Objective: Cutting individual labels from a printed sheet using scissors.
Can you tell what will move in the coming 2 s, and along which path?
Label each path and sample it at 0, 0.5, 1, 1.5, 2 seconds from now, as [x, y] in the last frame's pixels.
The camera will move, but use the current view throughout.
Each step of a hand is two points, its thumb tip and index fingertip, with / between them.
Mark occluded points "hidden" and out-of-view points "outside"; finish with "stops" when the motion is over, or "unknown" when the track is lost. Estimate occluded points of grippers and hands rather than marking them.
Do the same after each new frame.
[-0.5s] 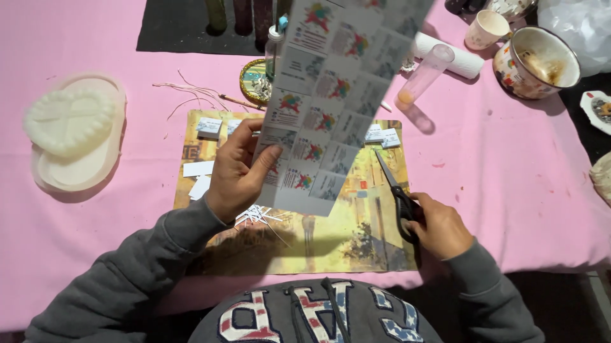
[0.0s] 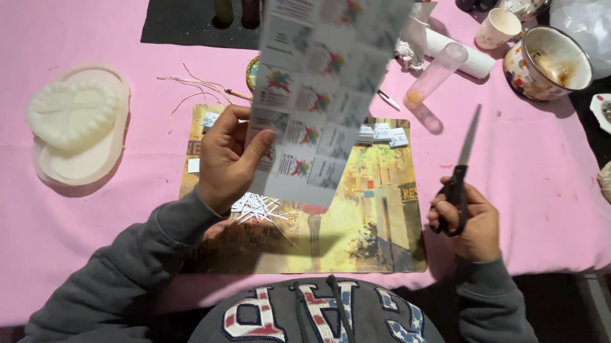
printed label sheet: [323, 81] [332, 71] [369, 84] [304, 57] [271, 49]
black-handled scissors: [458, 179] [404, 112] [441, 123] [396, 139] [365, 165]
left hand: [273, 139]/[269, 126] [292, 143]/[284, 125] [262, 124]/[270, 111] [246, 99]/[240, 86] [240, 101]/[220, 93]
right hand: [438, 203]/[442, 182] [404, 138]/[388, 113] [451, 161]/[409, 116] [401, 179]/[367, 138] [373, 208]/[341, 163]

